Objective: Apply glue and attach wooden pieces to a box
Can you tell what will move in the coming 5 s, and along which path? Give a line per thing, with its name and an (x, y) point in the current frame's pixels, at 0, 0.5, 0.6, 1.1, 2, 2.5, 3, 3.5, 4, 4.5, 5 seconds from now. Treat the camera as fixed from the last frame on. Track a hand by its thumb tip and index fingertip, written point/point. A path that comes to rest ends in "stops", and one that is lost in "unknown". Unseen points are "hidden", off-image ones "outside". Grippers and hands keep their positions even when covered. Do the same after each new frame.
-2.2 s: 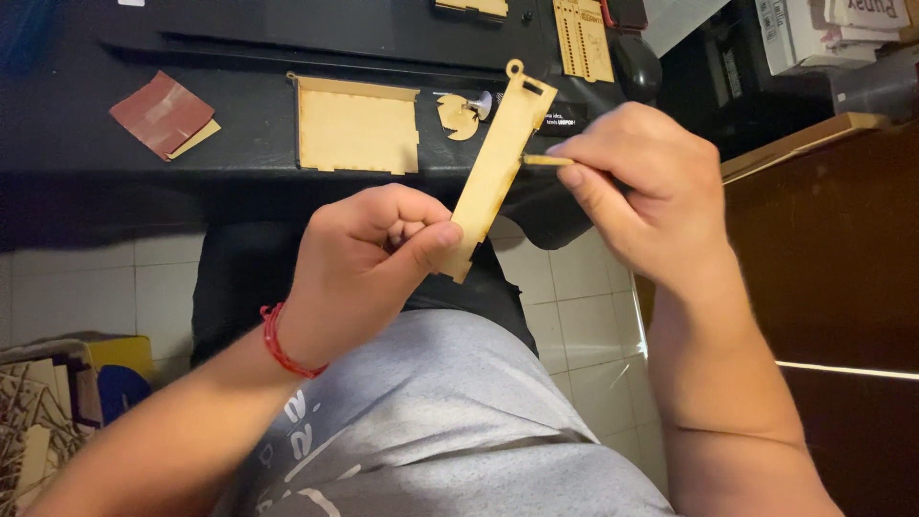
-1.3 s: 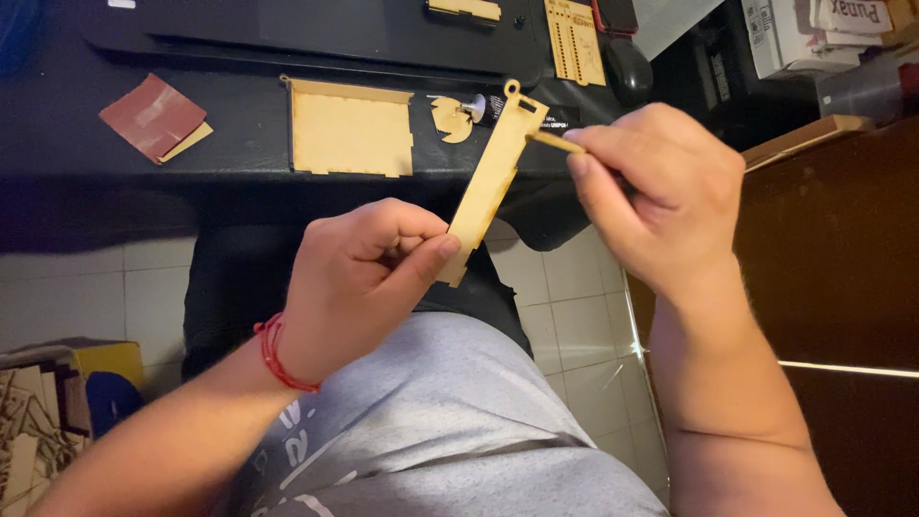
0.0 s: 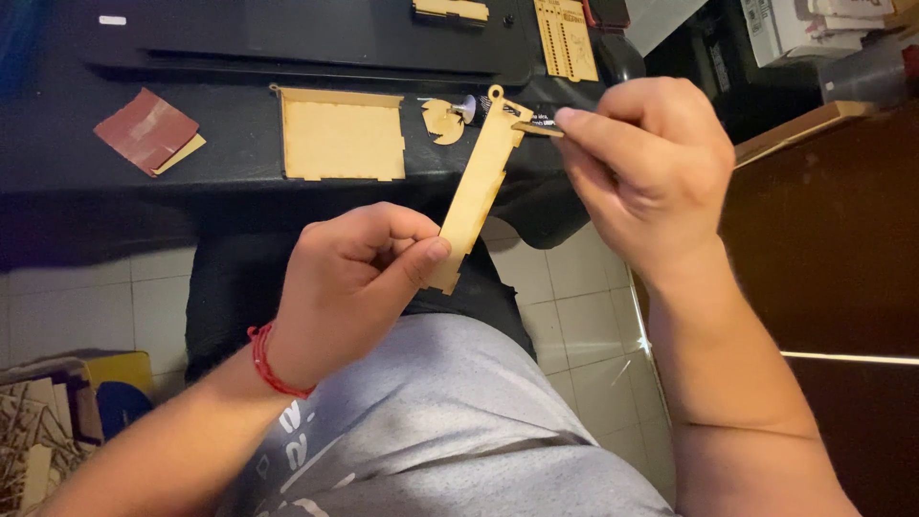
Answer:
long wooden strip with ring end: (478, 192) (288, 124) (237, 134) (333, 240) (378, 237) (428, 254) (420, 237) (418, 212) stops
thin wooden glue applicator stick: (547, 131) (498, 141) (487, 140) (499, 150) (534, 171) stops
left hand: (440, 243)/(438, 255) (285, 191)/(285, 189) (261, 199)/(258, 207) (366, 272)/(366, 273) (413, 248)/(412, 263) (320, 218)/(321, 197) (368, 189)/(363, 179) (378, 226)/(360, 208) (381, 221)/(367, 212) (382, 216)/(366, 212) (380, 204)/(371, 189)
right hand: (564, 119)/(566, 118) (502, 140)/(501, 130) (498, 142)/(489, 131) (515, 158)/(501, 141) (421, 241)/(420, 251) (471, 246)/(479, 264) (464, 231)/(465, 247) (462, 219)/(461, 234) stops

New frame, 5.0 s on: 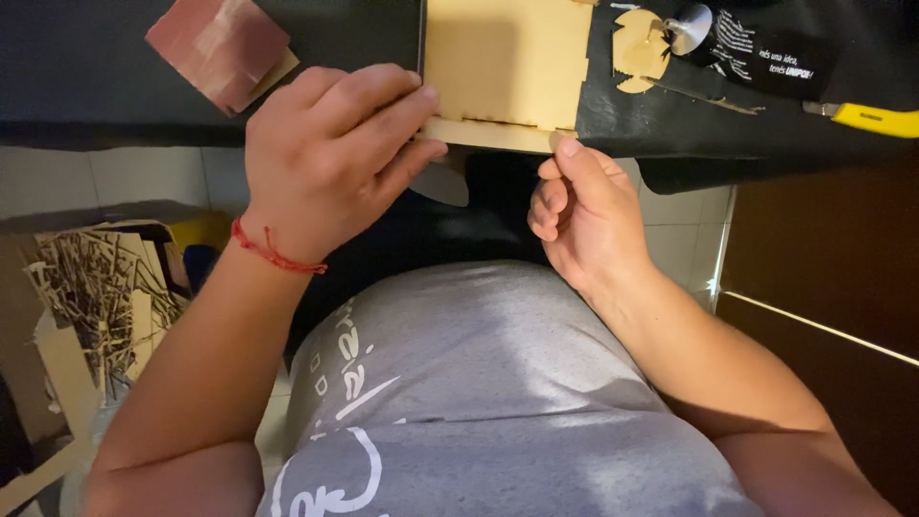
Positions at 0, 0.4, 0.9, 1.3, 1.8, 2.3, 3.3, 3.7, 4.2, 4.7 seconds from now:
long wooden strip with ring end: (497, 135) (504, 135) (474, 128) (468, 127) (448, 123) (438, 131) (495, 124) (492, 131) (467, 152) (322, 45)
shallow open wooden box: (505, 60) (505, 60) (472, 58) (450, 53) (451, 50) (453, 59) (474, 61) (464, 60) (467, 85) outside
left hand: (441, 131)/(431, 100) (442, 129)/(430, 108) (413, 130)/(421, 61) (423, 130)/(415, 77) (427, 127)/(419, 81) (423, 150)/(421, 81) (485, 107)/(473, 105) (473, 123)/(473, 119) (452, 158)/(449, 121) (368, 119)/outside
right hand: (562, 141)/(551, 173) (547, 198)/(577, 214) (476, 124)/(475, 115) (477, 125)/(467, 106) (444, 125)/(460, 117) (443, 130)/(473, 129) (525, 121)/(534, 122) (524, 134)/(529, 124) (523, 147)/(530, 145) (572, 193)/(588, 147)

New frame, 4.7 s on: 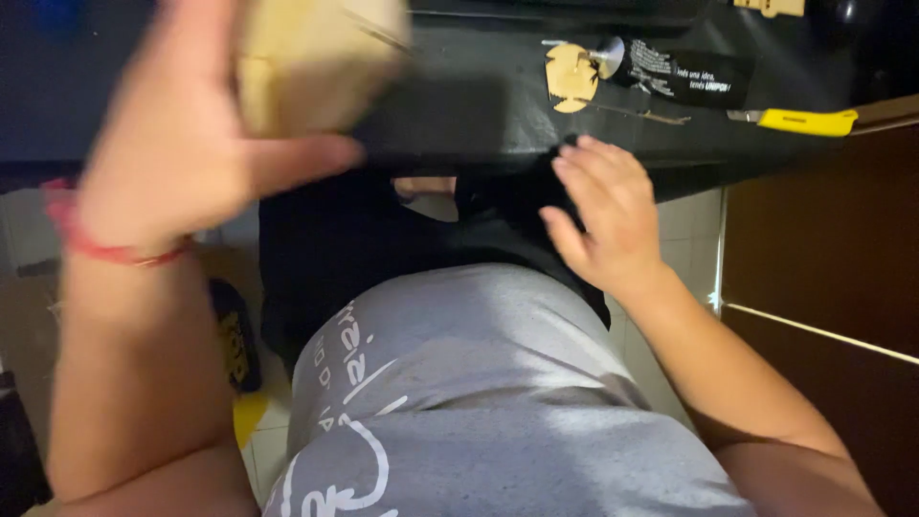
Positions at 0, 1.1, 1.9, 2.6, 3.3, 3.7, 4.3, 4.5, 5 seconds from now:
long wooden strip with ring end: (319, 93) (209, 191) (218, 215) (235, 219) (292, 239) (347, 249) (435, 159) (428, 152) (374, 112)
shallow open wooden box: (322, 60) (52, 178) outside outside (79, 281) (174, 278) (413, 123) (427, 113) (358, 46)
left hand: (358, 150)/outside (261, 238)/(167, 10) (270, 267)/(158, 39) (281, 269)/(170, 50) (320, 294)/(252, 70) (367, 305)/(344, 101) (425, 179)/outside (422, 177)/(423, 29) (411, 168)/(421, 80)
right hand: (546, 207)/(557, 166) (515, 207)/(510, 145) (472, 204)/(428, 150) (482, 200)/(438, 148) (362, 245)/(349, 175) (517, 235)/(505, 202) (528, 182)/(542, 108) (569, 196)/(568, 157) outside

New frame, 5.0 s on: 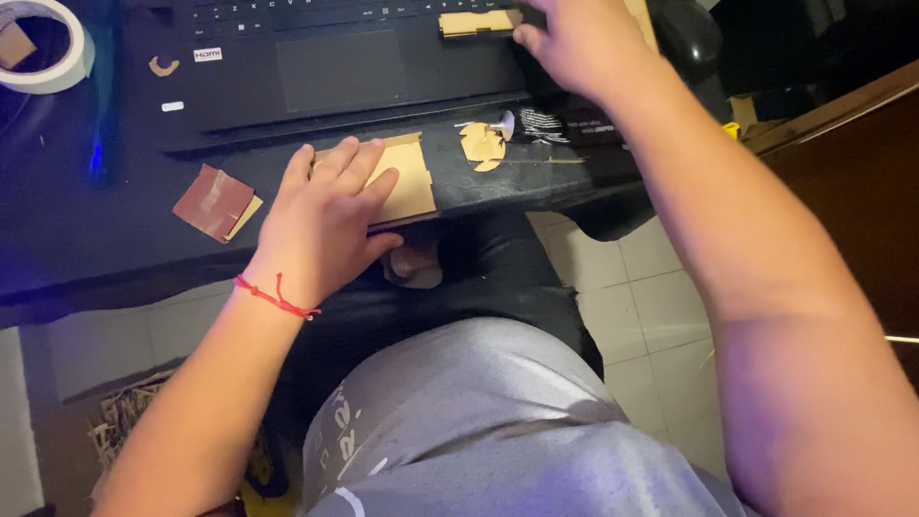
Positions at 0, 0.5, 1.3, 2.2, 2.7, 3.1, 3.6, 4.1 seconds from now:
thin wooden glue applicator stick: (543, 161) (543, 161) (489, 177) (518, 133) (506, 135) (504, 137) (521, 112) (553, 71)
short wooden piece with curved notch: (478, 23) (476, 26) (424, 135) (494, 208) (494, 197) (492, 194) (494, 197) (435, 194)
left hand: (392, 246)/(387, 179) (408, 229)/(390, 172) (417, 153)/(415, 169) (463, 230)/(462, 229) (469, 218)/(463, 215) (466, 213)/(462, 215) (475, 215)/(471, 209) (432, 229)/(431, 232)
right hand: (521, 37)/(520, 9) (524, 40)/(532, 18) (490, 184)/(482, 171) (533, 142)/(532, 140) (519, 145)/(514, 145) (527, 149)/(511, 142) (525, 127)/(521, 128) (551, 90)/(532, 100)

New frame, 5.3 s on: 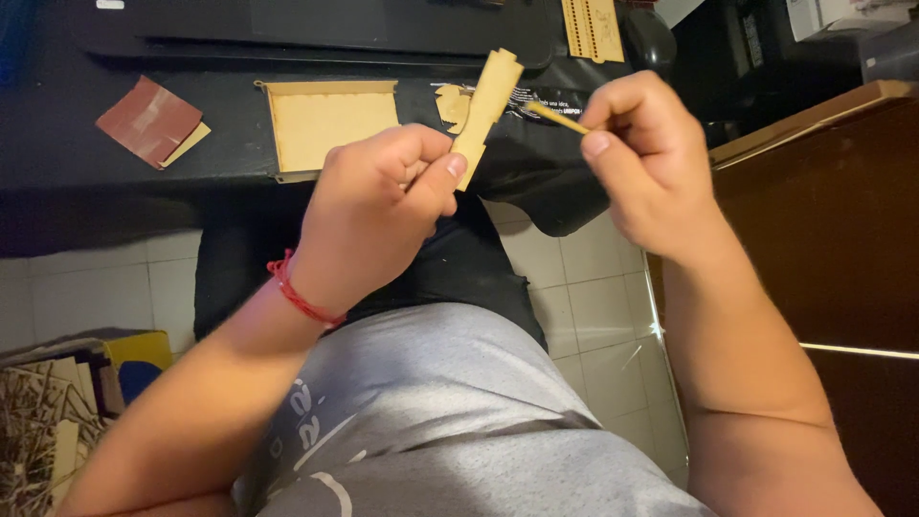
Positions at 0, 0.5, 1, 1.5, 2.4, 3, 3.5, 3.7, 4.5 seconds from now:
thin wooden glue applicator stick: (567, 122) (670, 125) (560, 142) (564, 131) (565, 158) (582, 142) (571, 150) (604, 129) (624, 129)
short wooden piece with curved notch: (482, 118) (483, 187) (497, 133) (502, 140) (509, 146) (513, 154) stops
left hand: (450, 163)/(456, 181) (444, 163)/(439, 166) (478, 176)/(460, 199) (478, 183)/(464, 209) (484, 190)/(465, 219) (487, 195)/(465, 224) (493, 200)/(467, 226) (493, 198)/(472, 224) (487, 191)/(475, 215)
right hand: (595, 132)/(592, 131) (674, 149)/(675, 137) (591, 148)/(591, 152) (595, 141)/(593, 139) (614, 160)/(605, 167) (624, 152)/(618, 158) (606, 162)/(601, 166) (633, 152)/(627, 157) (640, 154)/(642, 139)

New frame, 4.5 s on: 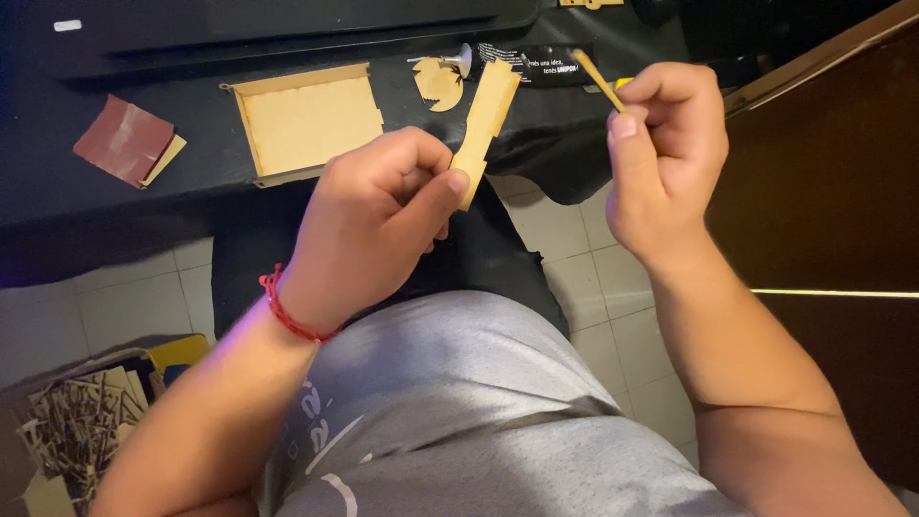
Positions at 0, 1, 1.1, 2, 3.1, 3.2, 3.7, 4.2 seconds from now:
thin wooden glue applicator stick: (606, 88) (525, 186) (536, 172) (545, 165) (536, 184) (537, 196) (532, 197) (527, 116)
short wooden piece with curved notch: (481, 132) (479, 120) (482, 121) (501, 135) (499, 133) (499, 131) (500, 132) (376, 109)
left hand: (456, 177)/(445, 204) (461, 164)/(449, 202) (462, 164)/(455, 204) (476, 174)/(471, 213) (474, 170)/(467, 214) (471, 168)/(464, 216) (477, 174)/(461, 218) (369, 147)/(380, 168)
right hand: (628, 114)/(628, 97) (549, 186)/(549, 191) (563, 172)/(560, 180) (576, 156)/(576, 162) (560, 176)/(561, 179) (561, 184)/(565, 189) (558, 186)/(560, 190) (543, 132)/(540, 133)

